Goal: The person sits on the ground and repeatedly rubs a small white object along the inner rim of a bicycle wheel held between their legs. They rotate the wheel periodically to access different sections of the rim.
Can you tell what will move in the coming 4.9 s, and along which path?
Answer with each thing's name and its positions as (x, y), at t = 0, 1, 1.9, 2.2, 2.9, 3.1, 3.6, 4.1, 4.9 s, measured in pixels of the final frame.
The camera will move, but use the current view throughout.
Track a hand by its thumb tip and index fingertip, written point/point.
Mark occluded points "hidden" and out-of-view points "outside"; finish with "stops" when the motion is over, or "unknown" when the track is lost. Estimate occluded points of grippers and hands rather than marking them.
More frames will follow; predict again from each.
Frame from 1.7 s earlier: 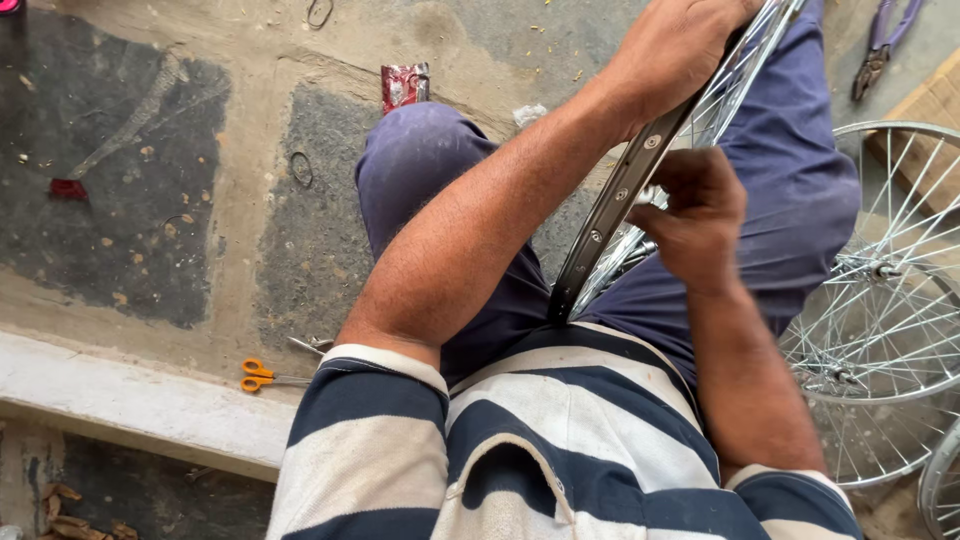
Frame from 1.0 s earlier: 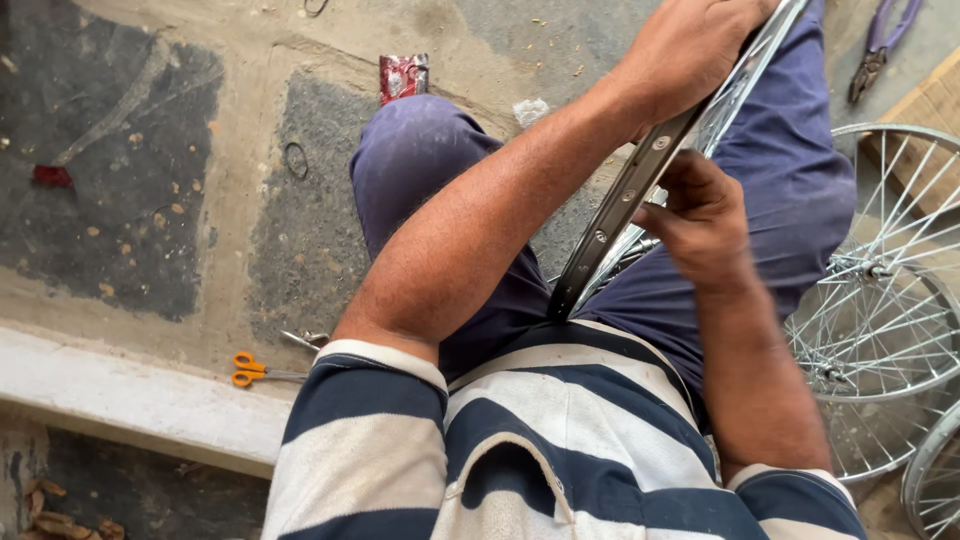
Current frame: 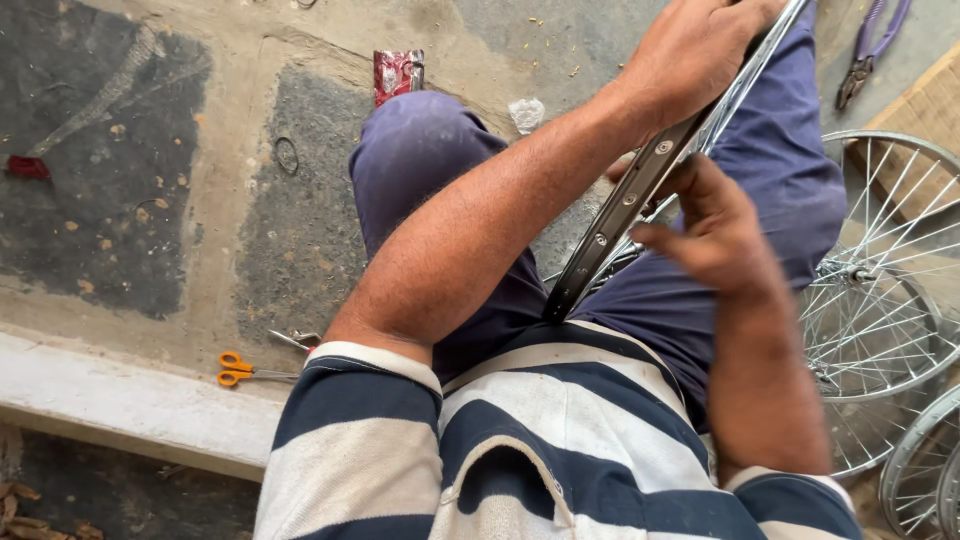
silver spoked bicycle wheel: (657, 158) hidden (655, 166) (683, 147) (721, 156) (723, 154) (716, 155) (688, 150) (680, 149)
right hand: (623, 217)/(635, 177) (636, 210)/(644, 181) (627, 221)/(639, 203) (638, 221)/(665, 209) (656, 219)/(656, 197) (634, 230)/(650, 200) (648, 232)/(658, 203) (625, 222)/(647, 186) (615, 214)/(623, 184)

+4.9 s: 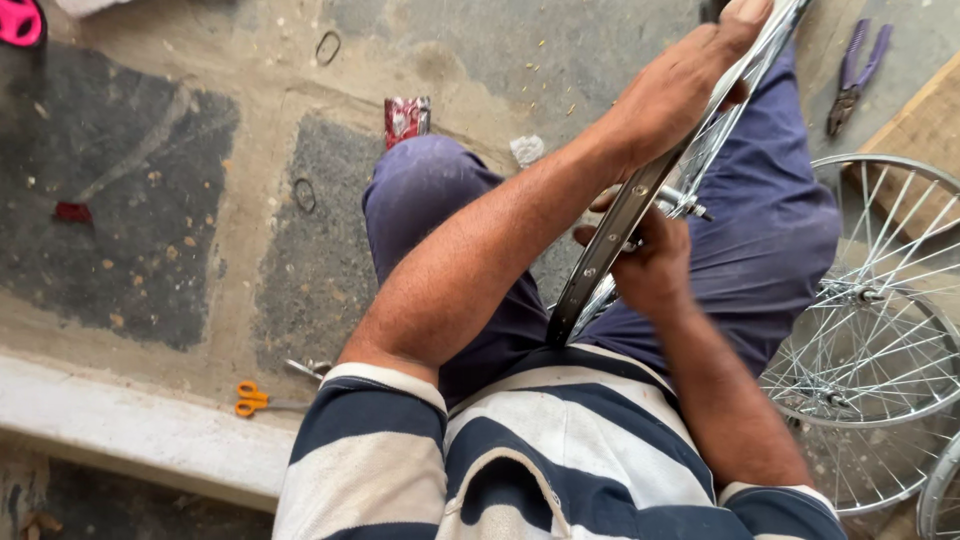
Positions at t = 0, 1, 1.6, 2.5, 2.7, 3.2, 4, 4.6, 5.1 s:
silver spoked bicycle wheel: (660, 180) (659, 184) (662, 188) (661, 179) (679, 177) (709, 181) (716, 191) (712, 192) (699, 179)
small silvery-white spoke tool: (633, 243) hidden (639, 247) (664, 226) (648, 215) (644, 226) (661, 223) (636, 224) hidden
left hand: (745, 13)/(746, 55) (768, 29)/(772, 62) (774, 24)/(780, 51) (743, 21)/(745, 53) (748, 16)/(758, 19) outside/(764, 33) outside/(751, 58) outside/(740, 60) outside/(761, 26)
right hand: (602, 240)/(610, 212) (630, 251)/(618, 213) (619, 229)/(628, 197) (652, 241)/(663, 223) (643, 223)/(647, 207) (631, 242)/(630, 202) (635, 247)/(637, 210) (621, 236)/(623, 198) (633, 234)/(622, 194)

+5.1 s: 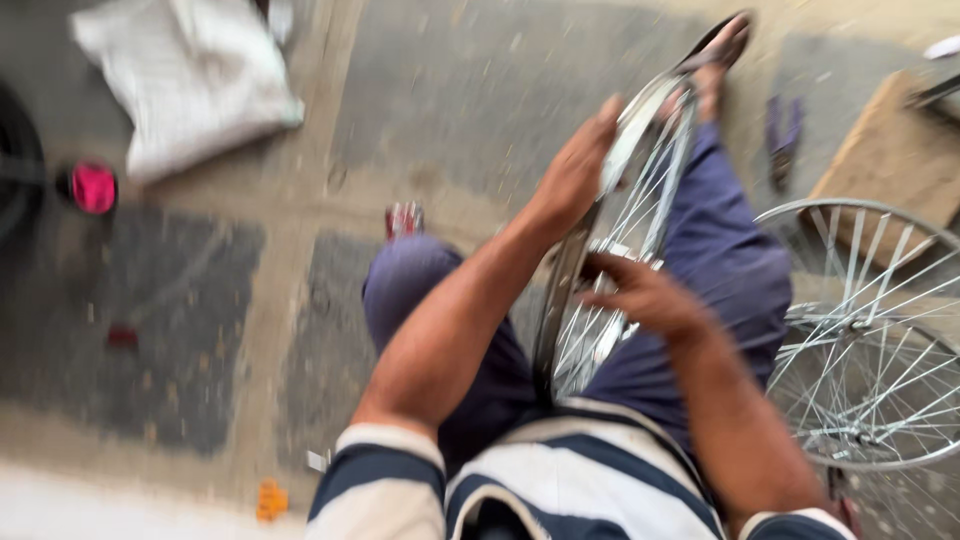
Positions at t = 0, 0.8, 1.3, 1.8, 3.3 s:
silver spoked bicycle wheel: (618, 243) (594, 242) (598, 243) (605, 243) (612, 245)
left hand: (608, 113)/(632, 127) (610, 120)/(627, 112) (615, 118)/(632, 111) (623, 112)/(641, 112) (640, 122)/(646, 119)
right hand: (579, 296)/(563, 265) (573, 301)/(557, 270) (568, 284)/(572, 262) (575, 276)/(585, 256) (598, 327)/(604, 313)

